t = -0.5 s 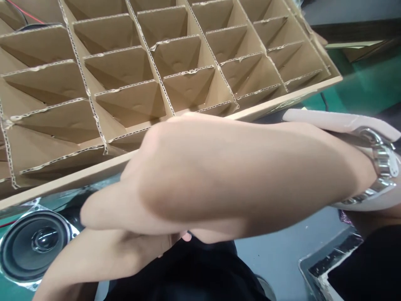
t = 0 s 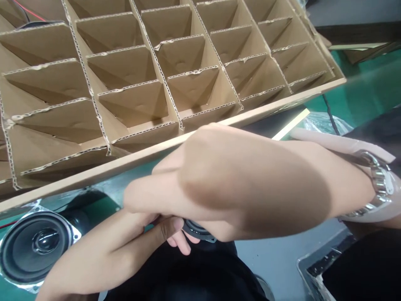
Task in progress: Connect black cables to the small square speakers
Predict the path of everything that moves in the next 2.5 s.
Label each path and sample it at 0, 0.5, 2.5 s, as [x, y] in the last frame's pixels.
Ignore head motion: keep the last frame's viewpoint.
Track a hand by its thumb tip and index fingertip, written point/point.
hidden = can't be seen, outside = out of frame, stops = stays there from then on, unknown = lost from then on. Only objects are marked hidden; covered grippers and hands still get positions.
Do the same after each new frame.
small square black speaker: [197, 227] [196, 219] hidden
left hand: [170, 219]/[190, 249] [179, 209]/[199, 235] unknown
right hand: [188, 210]/[176, 216] [173, 192]/[186, 210] [245, 160]/[242, 153]

